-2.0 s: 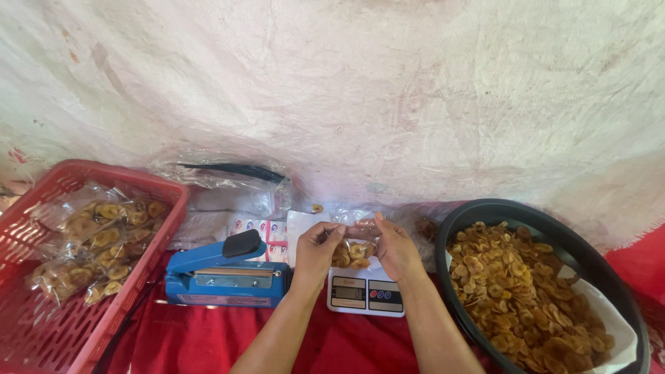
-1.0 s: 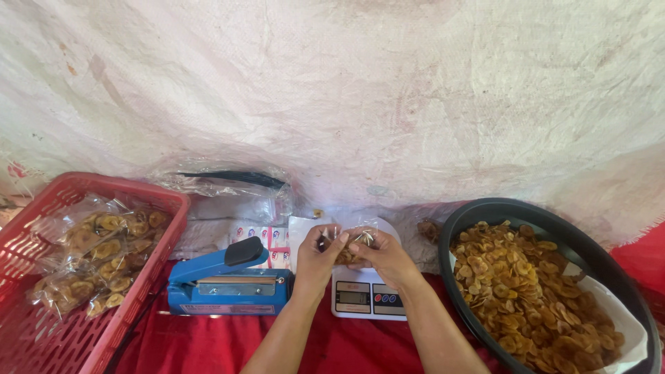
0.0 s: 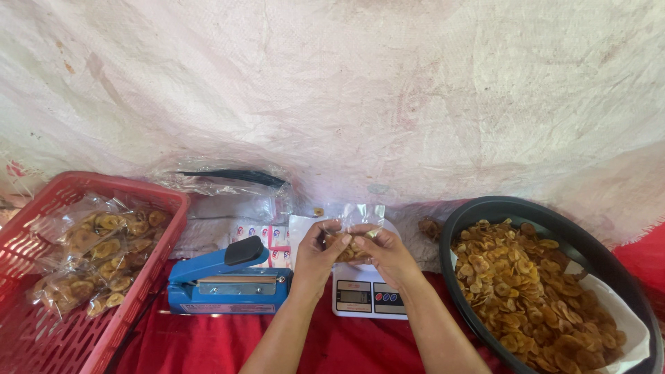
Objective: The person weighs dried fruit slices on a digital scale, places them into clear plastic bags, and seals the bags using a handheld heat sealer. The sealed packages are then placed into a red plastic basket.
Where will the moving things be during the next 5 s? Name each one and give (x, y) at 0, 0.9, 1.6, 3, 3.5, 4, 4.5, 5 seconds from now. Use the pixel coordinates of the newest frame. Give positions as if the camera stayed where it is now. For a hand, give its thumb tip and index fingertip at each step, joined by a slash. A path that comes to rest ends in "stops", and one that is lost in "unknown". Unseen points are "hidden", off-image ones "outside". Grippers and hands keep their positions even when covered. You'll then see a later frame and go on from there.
clear bag filled with dried fruit slices: (353, 242) (352, 244) (126, 202) (73, 242) stops
blue heat sealer: (230, 286) (230, 286) (230, 286) (212, 280) (210, 283) (213, 276) stops
left hand: (345, 238)/(341, 230) (345, 240)/(345, 237) (106, 191)/(104, 196) (217, 306)/(244, 278) (198, 303)/(236, 274) (195, 295)/(235, 266) stops
right hand: (358, 239)/(349, 234) (359, 238)/(351, 237) (338, 253)/(330, 251) (252, 312)/(264, 249) (269, 307)/(263, 278) (272, 291)/(264, 277) stops

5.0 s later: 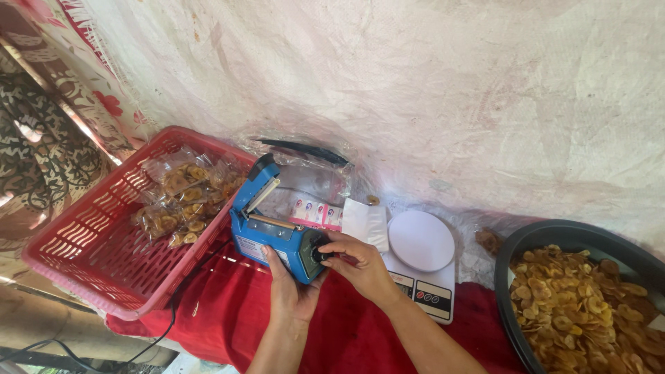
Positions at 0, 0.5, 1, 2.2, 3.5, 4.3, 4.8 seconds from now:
blue heat sealer: (276, 238) (275, 238) (272, 237) (293, 252) (284, 250) stops
clear plastic bag: hidden hidden hidden hidden (370, 223) (458, 200) (428, 226)
left hand: (262, 248)/(298, 233) (260, 248)/(298, 234) (254, 250)/(292, 234) (318, 291)/(339, 287) (363, 237)/(365, 230) (404, 226)/(433, 218) (407, 228)/(406, 232)
right hand: (329, 263)/(322, 249) (325, 265)/(321, 247) (317, 266)/(311, 250) (332, 292)/(341, 233) (375, 257)/(372, 243) (490, 211)/(480, 204) (455, 227)/(467, 217)

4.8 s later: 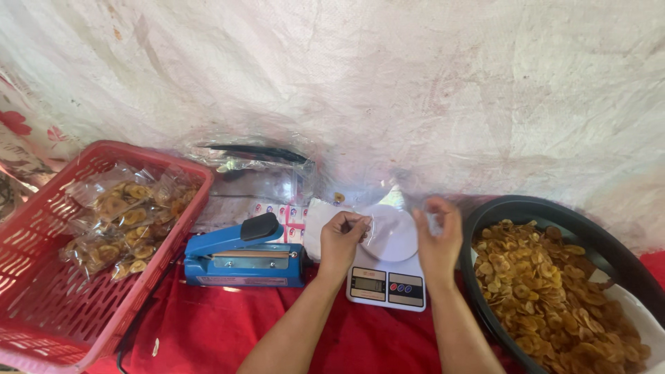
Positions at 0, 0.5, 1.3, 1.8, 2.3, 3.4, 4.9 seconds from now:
clear plastic bag: (388, 215) (385, 226) (425, 228) (441, 238) (423, 218) (438, 232) (446, 240)
left hand: (369, 220)/(367, 224) (373, 223)/(368, 218) (413, 231)/(420, 228) (425, 235)/(436, 225) (409, 220)/(417, 208) (422, 232)/(430, 221) (429, 243)/(440, 229)
right hand: (413, 214)/(423, 203) (401, 221)/(405, 215) (499, 262)/(504, 256) (456, 235)/(448, 223) (503, 271)/(501, 257) (491, 232)/(484, 225) (509, 249)/(502, 235)

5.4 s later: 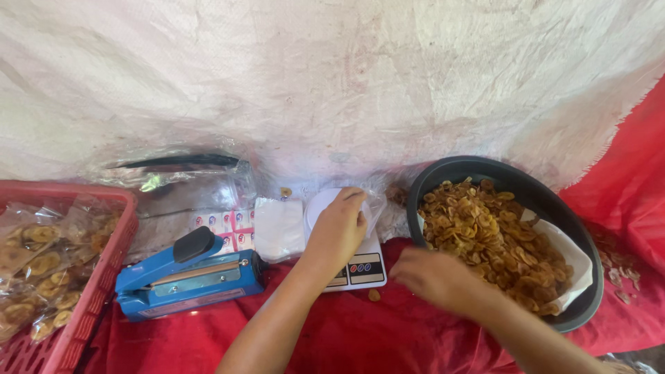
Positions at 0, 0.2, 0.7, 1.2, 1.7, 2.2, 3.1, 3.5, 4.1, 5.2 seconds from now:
clear plastic bag: (374, 210) (375, 212) (376, 215) (373, 206) (371, 206) (368, 208) (366, 208) (383, 219) (379, 217) (391, 227)
round dried fruit slice: (374, 295) (374, 295) (374, 295) (374, 295) (425, 257) (472, 222) hidden hidden hidden hidden
left hand: (360, 216)/(365, 198) (361, 219)/(367, 200) (360, 221)/(367, 202) (359, 220)/(367, 197) (358, 220)/(366, 197) (355, 220)/(363, 194) (354, 220)/(360, 193) (368, 228)/(377, 205) (365, 227)/(370, 202) (377, 237)/(385, 212)
right hand: (404, 283)/(399, 278) (383, 306)/(375, 299) (379, 306)/(377, 300) (380, 291)/(380, 286) (391, 307)/(386, 300) (470, 231)/(472, 224) (488, 248)/(489, 234) (465, 223)/(466, 220) (400, 210)/(386, 198) (409, 225)/(403, 217)

